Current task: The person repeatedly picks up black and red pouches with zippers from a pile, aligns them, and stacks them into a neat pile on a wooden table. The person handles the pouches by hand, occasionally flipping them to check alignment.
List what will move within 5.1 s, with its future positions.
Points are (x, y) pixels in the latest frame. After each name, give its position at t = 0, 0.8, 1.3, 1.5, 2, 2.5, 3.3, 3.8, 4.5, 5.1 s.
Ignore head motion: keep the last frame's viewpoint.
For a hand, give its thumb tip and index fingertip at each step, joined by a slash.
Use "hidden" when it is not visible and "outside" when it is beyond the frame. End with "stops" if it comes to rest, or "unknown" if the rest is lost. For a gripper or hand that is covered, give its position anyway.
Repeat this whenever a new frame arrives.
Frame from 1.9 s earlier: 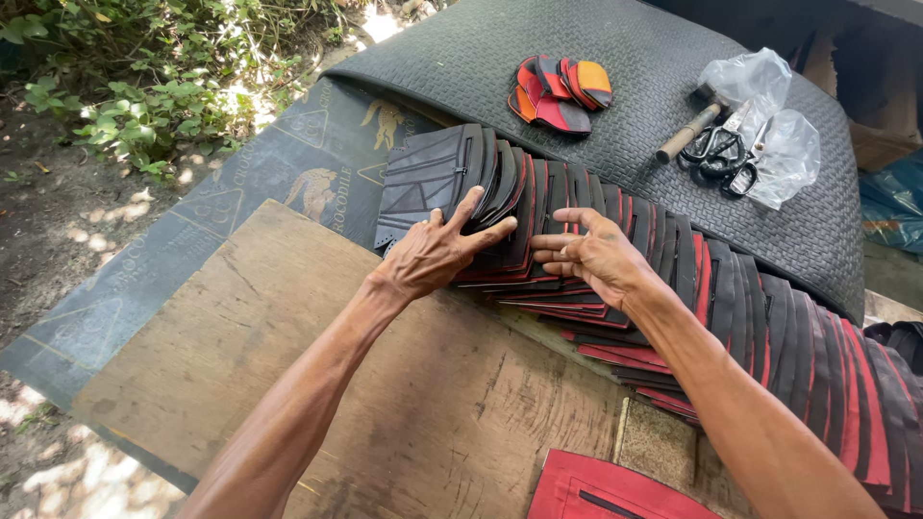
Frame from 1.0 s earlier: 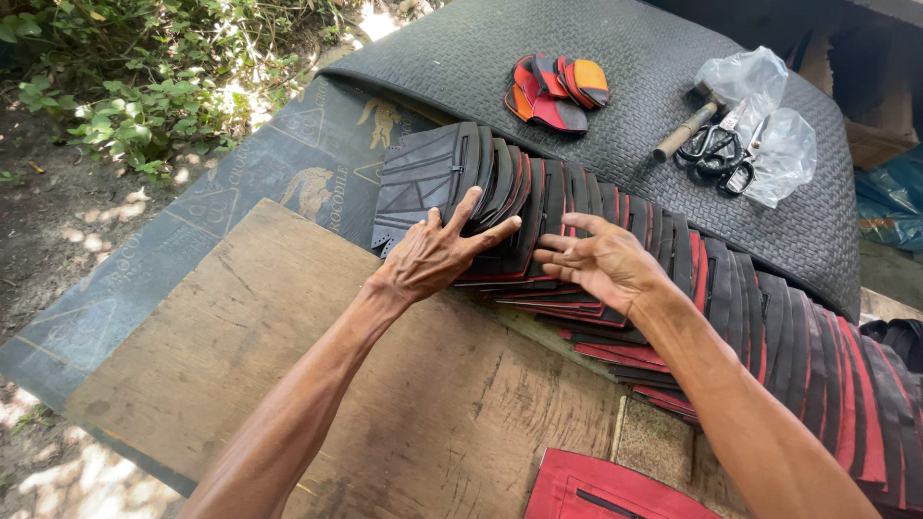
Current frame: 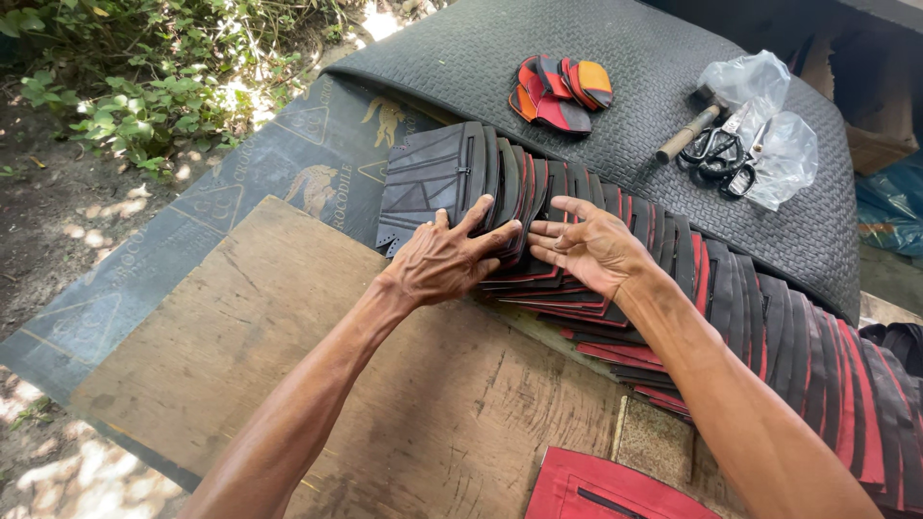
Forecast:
left hand: (492, 265)/(515, 224) (470, 247)/(508, 211) (478, 254)/(510, 213) (476, 246)/(507, 207) (474, 243)/(504, 205) (495, 265)/(514, 219) (486, 268)/(512, 215) (524, 270)/(515, 216) (514, 259)/(511, 212) (441, 175)/(405, 179)
right hand: (560, 240)/(553, 202) (592, 249)/(588, 211) (557, 222)/(556, 190) (557, 242)/(572, 205) (573, 249)/(574, 209) (577, 243)/(569, 202) (601, 257)/(596, 214) (601, 252)/(590, 205) (564, 211)/(559, 211) (522, 203)/(518, 201)

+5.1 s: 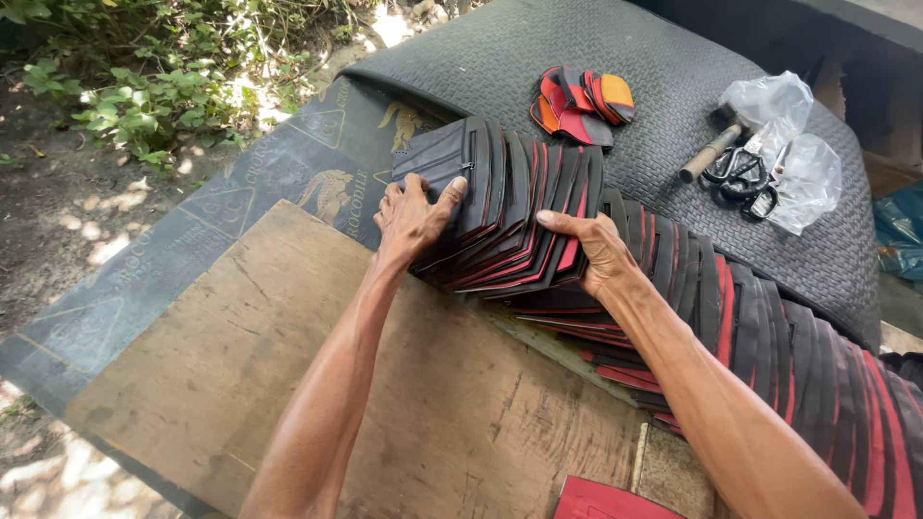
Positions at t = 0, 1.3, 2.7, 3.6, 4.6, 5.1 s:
stack of black and red zippered pouches: (490, 205) (430, 317) (438, 317) (469, 337) (248, 290) (267, 300)
left hand: (463, 185)/(424, 187) (417, 412)/(345, 342) (353, 408)/(291, 257) (383, 436)/(344, 322) (178, 341)/(90, 326) (217, 356)/(85, 366)
right hand: (545, 219)/(540, 216) (447, 381)/(435, 273) (462, 411)/(511, 331) (516, 392)/(513, 347) (330, 335)/(327, 248) (313, 351)/(360, 320)

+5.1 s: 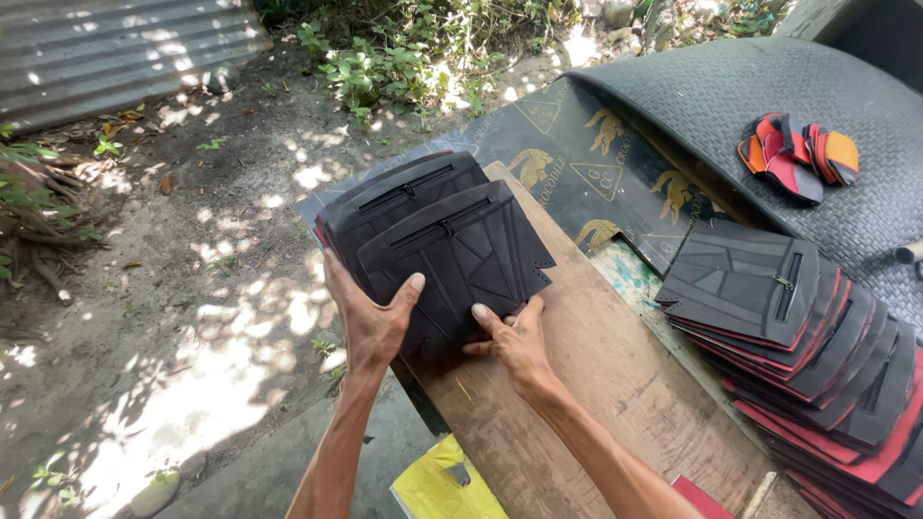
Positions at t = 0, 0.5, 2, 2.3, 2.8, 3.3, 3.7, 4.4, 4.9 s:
stack of black and red zippered pouches: (430, 252) (420, 237) (390, 233) stops
stack of black and red zippered pouches: (769, 296) (769, 296) (769, 296) (773, 327) (772, 330) (765, 320) stops
left hand: (416, 275)/(326, 247) (385, 251)/(306, 227) (705, 367)/(715, 334) (758, 386)/(767, 342) (728, 350)/(790, 336) (746, 391)/(758, 351) (745, 389)/(756, 353) (746, 388)/(748, 352) (725, 352)/(776, 333)
right hand: (478, 302)/(512, 294) (465, 293)/(490, 276) (797, 401)/(788, 385) (819, 430)/(814, 410) (808, 434)/(803, 411) (797, 431)/(791, 401) (804, 436)/(795, 404) stops

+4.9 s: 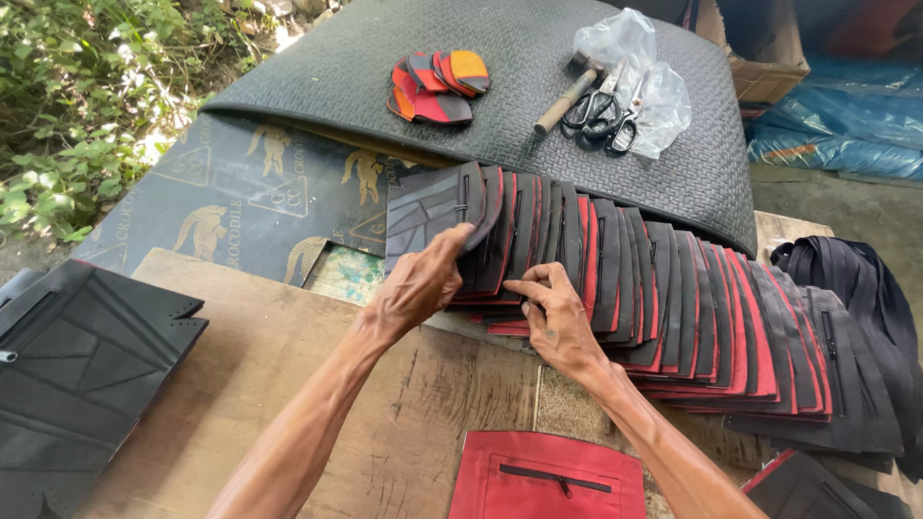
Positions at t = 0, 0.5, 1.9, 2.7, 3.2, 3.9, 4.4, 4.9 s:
stack of black and red zippered pouches: (456, 228) (458, 228) (458, 227) (460, 229) (464, 225) (465, 223) (469, 219) (476, 228)
left hand: (447, 272)/(467, 232) (479, 293)/(475, 257) (469, 278)/(496, 257) (480, 282)/(488, 257) (478, 276)/(497, 261) (475, 271)/(500, 256) (476, 265)/(493, 243) (494, 295)/(525, 263)
right hand: (529, 303)/(507, 281) (526, 314)/(499, 271) (553, 308)/(531, 288) (564, 301)/(541, 289) (560, 312)/(534, 295) (589, 302)/(566, 286) (588, 323)/(554, 301) (583, 322)/(538, 279)

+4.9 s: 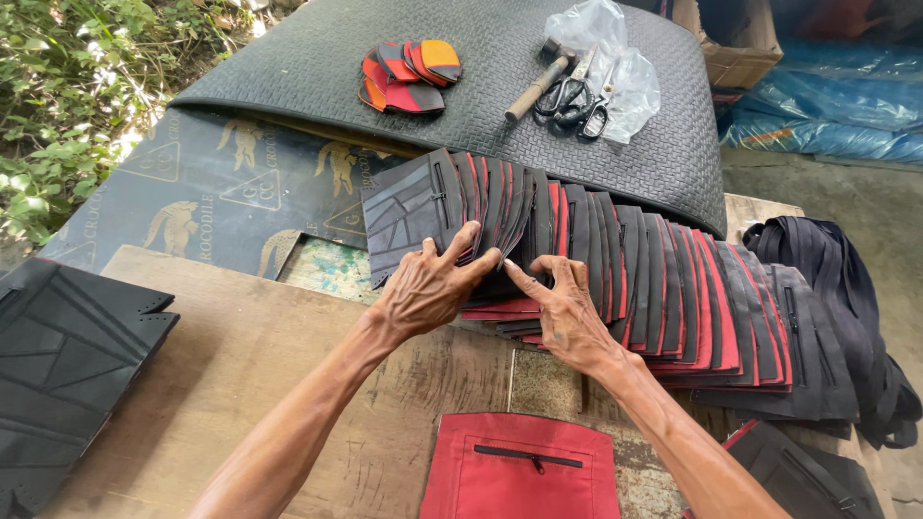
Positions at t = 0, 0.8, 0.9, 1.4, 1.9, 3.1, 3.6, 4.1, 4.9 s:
stack of black and red zippered pouches: (441, 216) (439, 215) (439, 215) (443, 217) (430, 205) (293, 337) (332, 390) (100, 421) (117, 428)
left hand: (465, 284)/(493, 250) (460, 273)/(477, 231) (461, 272)/(478, 231) (460, 276)/(472, 229) (451, 271)/(410, 205) (319, 386)/(321, 263) (328, 421)/(312, 352) (104, 412)/(9, 350) (163, 399)/(64, 323)
right hand: (553, 305)/(506, 264) (574, 305)/(543, 288) (576, 309)/(541, 290) (505, 283)/(494, 254) (467, 228)/(486, 191) (382, 370)/(352, 287) (390, 409)/(375, 294) (486, 443)/(485, 370) (522, 485)/(519, 424)

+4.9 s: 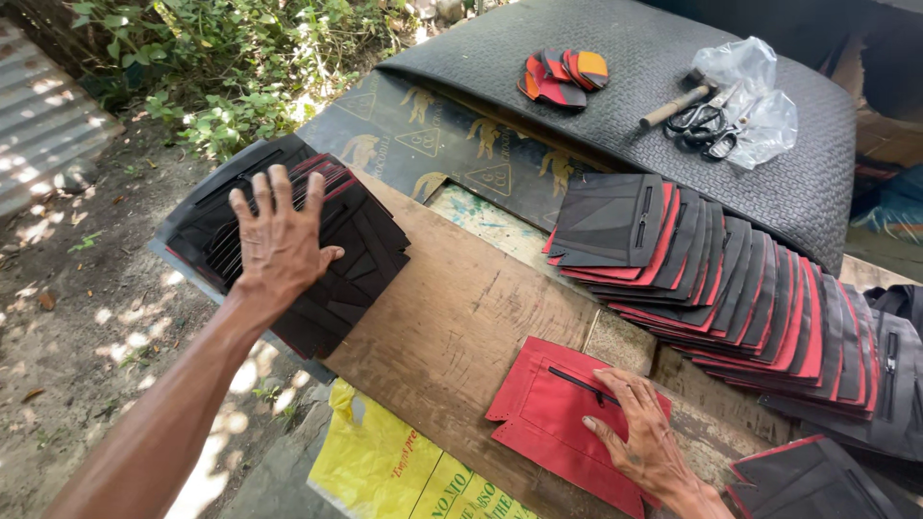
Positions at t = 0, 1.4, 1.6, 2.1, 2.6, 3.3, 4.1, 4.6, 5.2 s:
stack of black and red zippered pouches: (314, 257) (334, 267) stops
small bunch of black and red zippered pouches: (613, 223) (619, 221) (617, 221) (611, 222) (614, 211) (617, 223) (640, 210) (638, 225) (637, 226)
left hand: (342, 252)/(310, 173) (641, 276)/(639, 245) (620, 257)/(651, 233) (619, 287)/(615, 267) (600, 257)/(614, 236) (624, 277)/(631, 257) (641, 244)/(637, 239) (658, 283)/(651, 263) (656, 284)/(647, 272)
right hand: (587, 421)/(599, 371) (679, 313)/(669, 281) (676, 315)/(664, 286) (675, 316)/(662, 286) (675, 320)/(666, 287) (672, 322)/(655, 275) (709, 327)/(688, 298) (699, 330)/(677, 272) (726, 335)/(703, 300)

